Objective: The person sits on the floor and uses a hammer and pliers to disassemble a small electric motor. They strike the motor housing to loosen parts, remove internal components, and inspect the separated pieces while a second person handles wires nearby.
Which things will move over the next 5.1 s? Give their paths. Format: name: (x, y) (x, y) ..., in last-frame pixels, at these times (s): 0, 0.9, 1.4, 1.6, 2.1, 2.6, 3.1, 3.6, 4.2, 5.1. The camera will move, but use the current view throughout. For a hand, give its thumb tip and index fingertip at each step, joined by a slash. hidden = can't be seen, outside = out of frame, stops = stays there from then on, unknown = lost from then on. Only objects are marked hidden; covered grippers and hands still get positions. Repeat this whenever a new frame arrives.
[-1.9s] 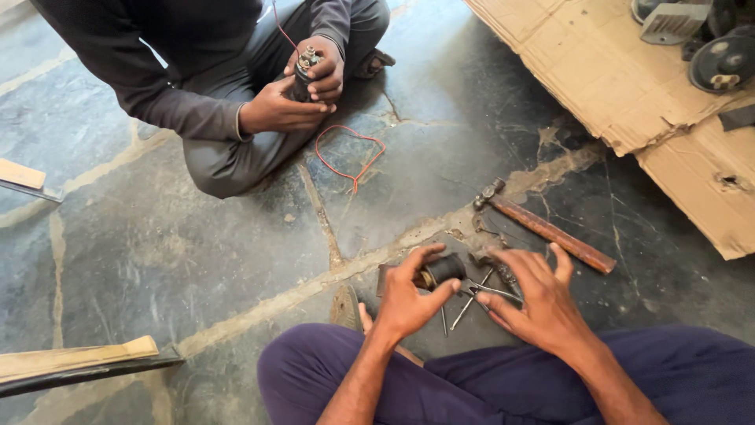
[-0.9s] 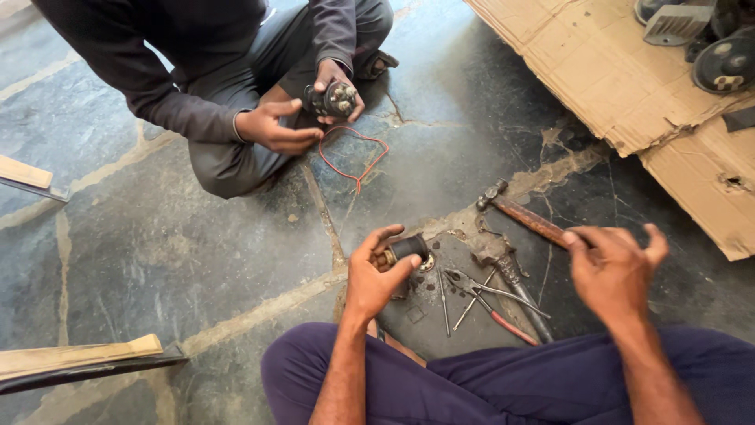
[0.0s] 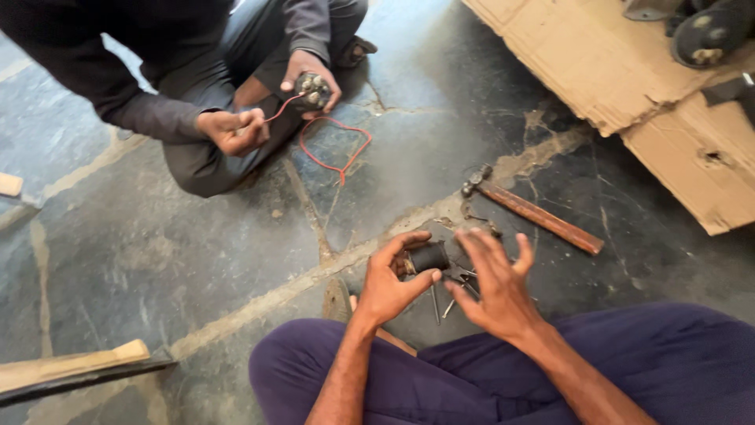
black cylindrical coil spool: (426, 257) (432, 281) (423, 276) hidden hidden hidden hidden hidden hidden hidden
small dark metal pin: hidden hidden hidden hidden (434, 242) (411, 226) (455, 243) (470, 252) (474, 268) (459, 266)
left hand: (436, 273)/(426, 233) (423, 297)/(429, 266) (418, 287)/(424, 271) (430, 265)/(427, 244) (443, 248)/(443, 225) (428, 229)/(413, 202) (449, 253)/(450, 237) (461, 256)/(467, 245) (464, 272)/(476, 259) (455, 266)/(457, 263)
right hand: (450, 281)/(461, 237) (483, 276)/(487, 264) (505, 193)/(516, 182) (505, 196)/(508, 194) (508, 200)/(521, 178) (506, 207)/(508, 205) (497, 251)/(494, 243) (468, 271)/(464, 264) (477, 280)/(473, 273) (461, 281)/(455, 291)

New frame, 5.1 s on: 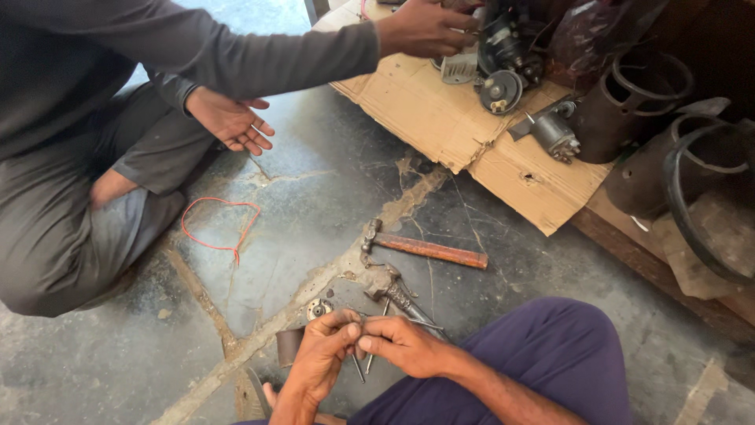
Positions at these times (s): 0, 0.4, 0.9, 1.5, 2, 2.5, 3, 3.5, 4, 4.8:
small dark metal pin: (360, 326) (350, 319) (358, 307) (370, 323) (369, 327) (355, 319) (344, 311) (348, 311) (368, 312) (371, 331)
thin copper wire strand: hidden hidden (363, 325) hidden hidden hidden (351, 329) (362, 327) (372, 325) (374, 363)
left hand: (357, 327)/(359, 323) (320, 302)/(322, 299) (351, 314)/(351, 308) (369, 327)/(376, 344) (365, 336)/(371, 325) (355, 325)/(363, 314) (341, 316)/(349, 305) (342, 312)/(345, 299) (365, 323)/(371, 310) (367, 339)/(372, 330)
right hand: (363, 342)/(361, 353) (363, 327)/(362, 316) (372, 340)/(371, 328) (381, 330)/(372, 312) (377, 329)/(374, 308) (366, 321)/(357, 310) (356, 334)/(354, 308) (363, 330)/(357, 321) (376, 322)/(366, 300) (381, 331)/(367, 324)

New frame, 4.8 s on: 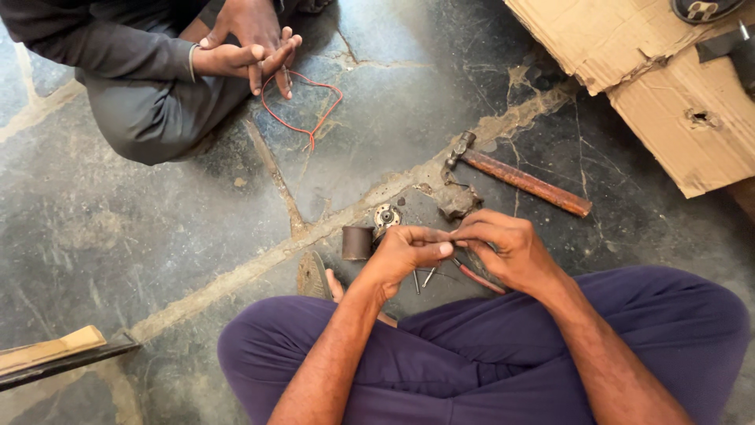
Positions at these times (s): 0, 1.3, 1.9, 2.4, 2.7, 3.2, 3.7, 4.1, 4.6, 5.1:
small dark metal pin: (453, 240) (441, 220) (370, 180) (287, 166) (367, 192) hidden hidden hidden hidden (443, 218)
thin copper wire strand: (448, 272) (440, 291) (419, 185) (356, 193) hidden hidden hidden hidden hidden hidden
left hand: (446, 247)/(451, 240) (434, 218)/(442, 212) (373, 184)/(378, 178) (277, 172)/(284, 159) (361, 197)/(368, 189) (411, 247)/(424, 229) (419, 225)/(414, 219) (413, 217)/(405, 211) (431, 223)/(419, 227) (436, 218)/(438, 236)
right hand: (467, 243)/(454, 232) (448, 232)/(449, 208) (476, 225)/(484, 211) (538, 183)/(523, 187) (616, 162)/(595, 163) (679, 163)/(663, 160) (671, 159)/(655, 157) (553, 183)/(610, 139) (479, 220)/(482, 206) (442, 243)/(443, 230)

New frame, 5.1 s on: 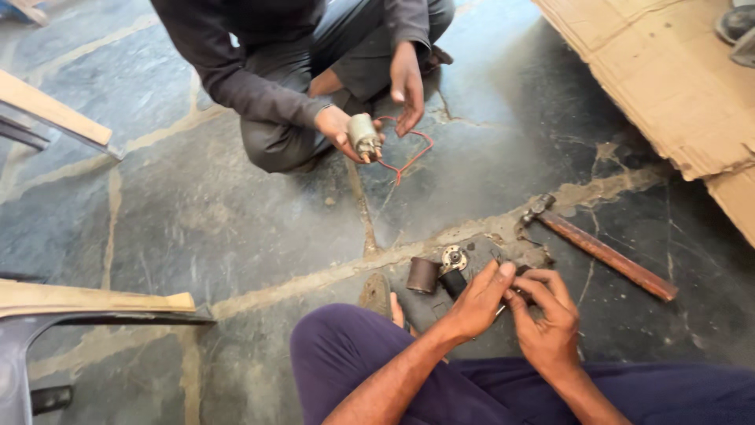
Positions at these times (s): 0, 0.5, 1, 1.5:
small dark metal pin: (514, 269) (484, 264) (524, 281) (518, 276)
left hand: (508, 268)/(506, 286) (467, 247)/(481, 260) (521, 279)/(518, 280) (526, 291)/(515, 295)
right hand: (511, 292)/(513, 279) (508, 299)/(516, 274) (523, 305)/(525, 287) (562, 294)/(565, 276)

